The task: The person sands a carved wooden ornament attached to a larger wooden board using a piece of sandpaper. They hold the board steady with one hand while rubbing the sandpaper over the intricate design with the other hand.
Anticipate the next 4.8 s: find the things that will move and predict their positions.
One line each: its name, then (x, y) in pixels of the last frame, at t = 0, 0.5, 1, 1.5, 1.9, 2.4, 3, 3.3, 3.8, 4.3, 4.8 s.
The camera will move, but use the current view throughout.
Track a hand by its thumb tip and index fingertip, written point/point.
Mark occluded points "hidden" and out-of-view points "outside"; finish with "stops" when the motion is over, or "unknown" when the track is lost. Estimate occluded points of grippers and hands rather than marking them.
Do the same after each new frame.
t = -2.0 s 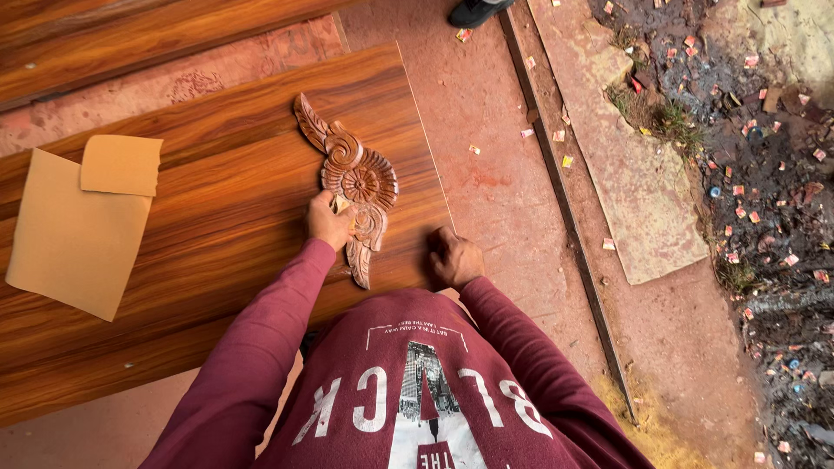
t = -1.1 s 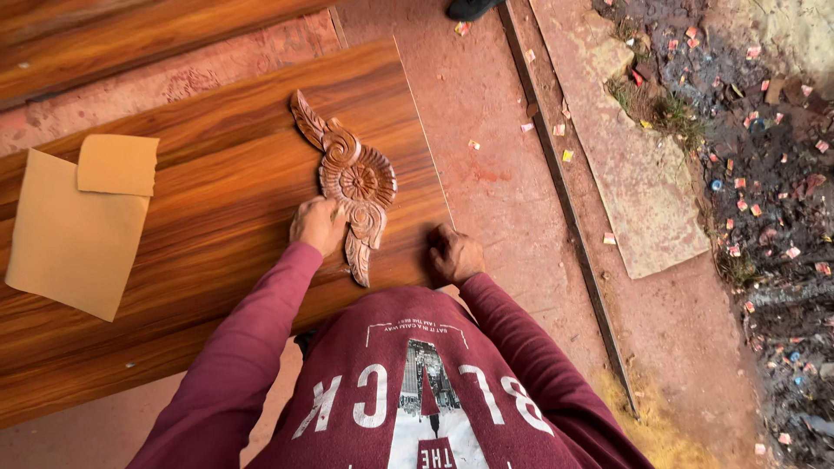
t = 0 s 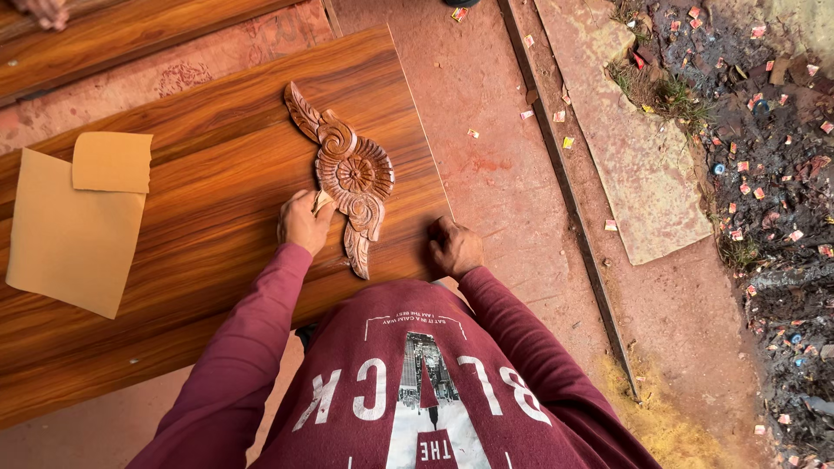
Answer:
left hand: (330, 205)/(324, 202) (343, 201)/(337, 197) (327, 198)/(320, 190) (336, 194)/(335, 182) (329, 190)/(324, 183) (328, 197)/(328, 185) (324, 193)/(322, 183) (321, 195)/(319, 188) (317, 190)/(324, 180) (341, 198)/(321, 183) (344, 199)/(331, 199)

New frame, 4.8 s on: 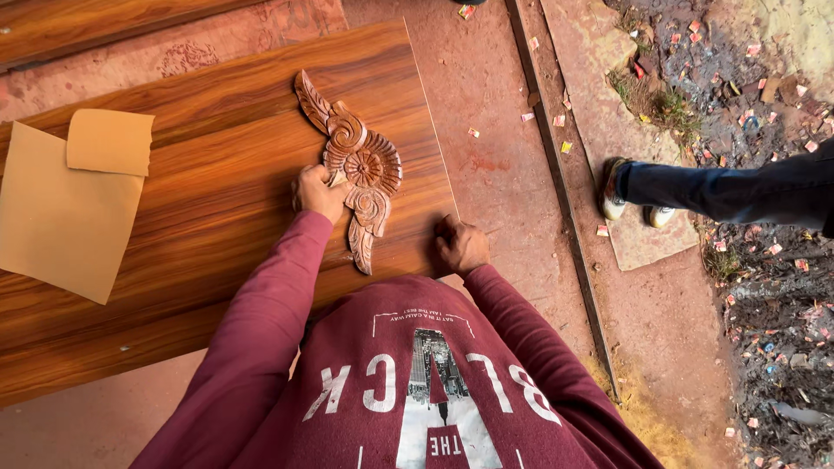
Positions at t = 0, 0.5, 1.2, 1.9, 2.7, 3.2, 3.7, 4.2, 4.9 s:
small folded sandpaper piece: (336, 180) (345, 185) (305, 168) (321, 159) (338, 151) (332, 151) (327, 151) (322, 151) (321, 154)
left hand: (350, 186)/(336, 185) (354, 186)/(341, 177) (321, 171)/(311, 168) (330, 138)/(331, 146) (325, 153)/(341, 148) (307, 147)/(321, 143) (324, 154)/(342, 150) (309, 163)/(326, 149) (312, 160)/(322, 152)
right hand: (440, 242)/(444, 231) (441, 234)/(445, 225) (437, 238)/(445, 219) (424, 261)/(441, 193) stops

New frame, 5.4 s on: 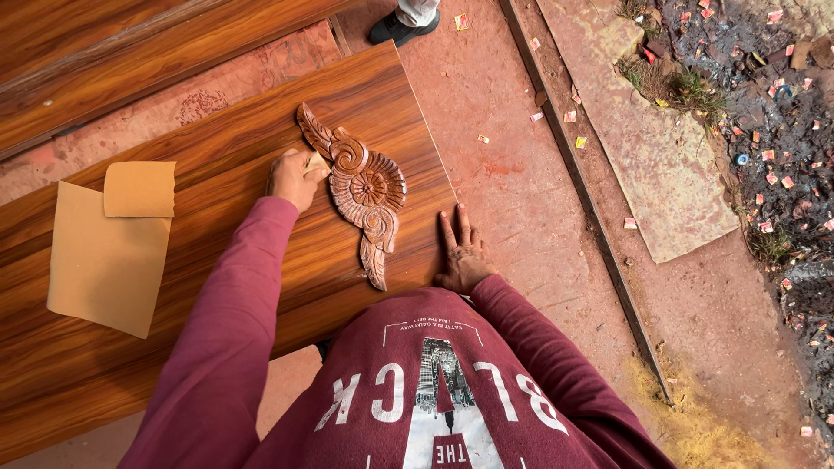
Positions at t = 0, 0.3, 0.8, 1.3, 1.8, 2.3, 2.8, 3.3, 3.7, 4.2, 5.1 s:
small folded sandpaper piece: (317, 165) (333, 185) (326, 158) (326, 164) (338, 166) (357, 156) (356, 149) (341, 154) (379, 207) (395, 200) (357, 171)
left hand: (321, 171)/(311, 157) (342, 187)/(333, 183) (337, 161)/(327, 159) (341, 169)/(327, 175) (346, 173)/(334, 160) (358, 166)/(352, 154) (359, 158)/(355, 154) (351, 156)/(341, 140) (379, 210)/(378, 197) (385, 208)/(381, 202) (365, 181)/(363, 179)

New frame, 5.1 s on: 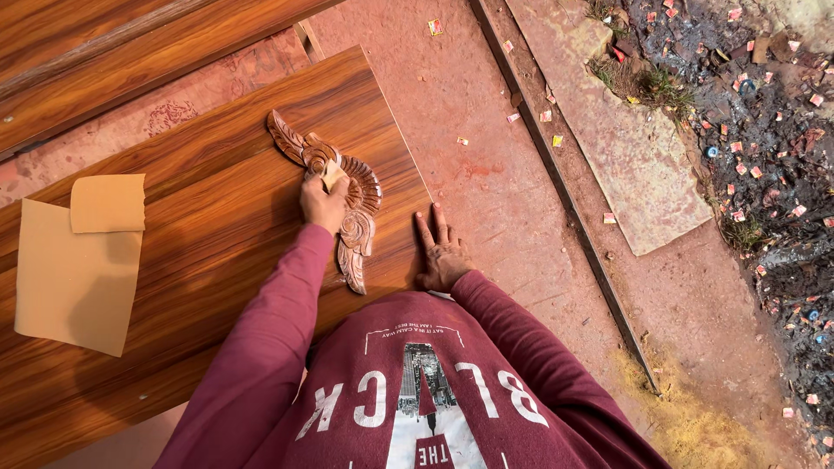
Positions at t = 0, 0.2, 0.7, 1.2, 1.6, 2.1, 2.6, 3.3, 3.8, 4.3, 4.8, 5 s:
small folded sandpaper piece: (334, 175) (329, 160) (344, 165) (370, 197) (305, 162) (327, 149) (353, 161) (380, 201) (352, 152) (384, 214) (388, 212) (386, 188)
left hand: (343, 184)/(341, 182) (334, 171)/(323, 154) (332, 173)/(355, 163) (362, 185)/(366, 185) (319, 167)/(312, 162) (339, 154)/(322, 138) (358, 167)/(345, 156) (379, 211)/(374, 201) (362, 162)/(353, 166) (365, 234)/(373, 212) (365, 213)/(370, 195) (366, 207)/(369, 183)

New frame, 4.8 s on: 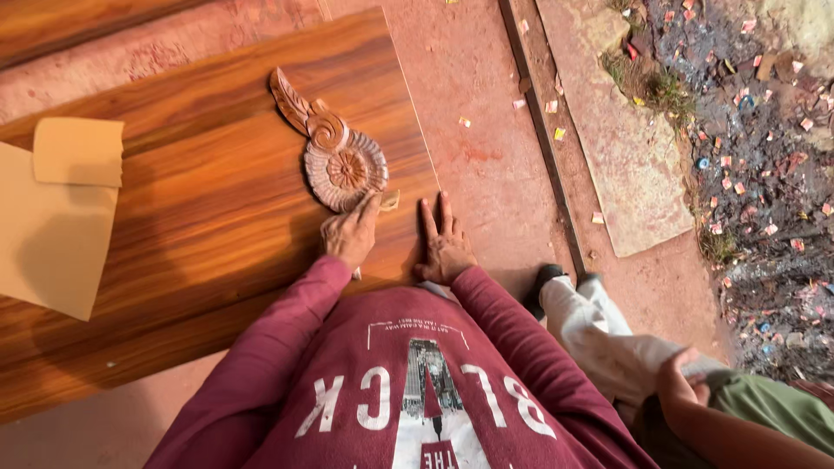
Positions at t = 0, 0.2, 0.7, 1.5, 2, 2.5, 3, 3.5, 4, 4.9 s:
small folded sandpaper piece: (390, 201) (389, 175) (394, 202) (394, 165) (385, 213) (385, 240) (384, 230) (385, 139) (381, 160) (289, 278)
left hand: (366, 200)/(373, 181) (366, 192)/(371, 167) (372, 217)/(378, 190) (351, 168)/(387, 146) (385, 226)/(387, 194) (391, 263)/(367, 212) (374, 232)/(378, 234) (345, 260)/(344, 258) (302, 308)/(299, 294) (285, 290)/(279, 267)
right hand: (415, 272)/(426, 199) (418, 271)/(426, 198) (420, 275)/(428, 203) (416, 273)/(426, 197) (404, 256)/(411, 199) (397, 253)/(392, 233) (395, 250)/(380, 214) (385, 149)/(369, 123) (403, 182)/(390, 158) (297, 297)/(291, 286)

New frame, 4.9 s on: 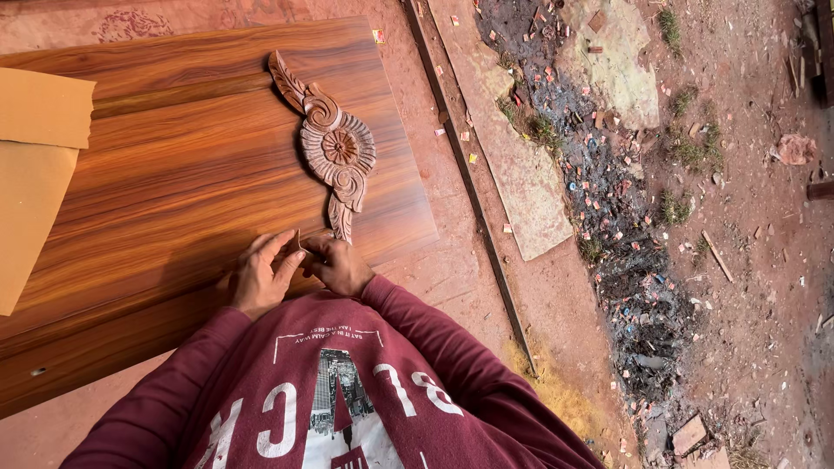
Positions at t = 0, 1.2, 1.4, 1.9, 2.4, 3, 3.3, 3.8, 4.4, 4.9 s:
small folded sandpaper piece: (301, 242) (383, 213) (405, 175) (382, 179) (409, 185) (400, 183) (380, 183) (381, 155) (401, 152) (379, 160)
left hand: (301, 252)/(293, 230) (358, 239)/(357, 244) (299, 219)/(255, 198) (254, 235)/(180, 221) (256, 232)/(185, 216) stops
right hand: (306, 264)/(297, 254) (371, 224)/(374, 224) (391, 182)/(390, 179) (382, 178)/(379, 170) (399, 179)/(397, 175) (394, 184)/(389, 176) (384, 182)/(379, 174) (371, 164)/(373, 157) (390, 158)/(391, 157) (383, 168)/(379, 156)

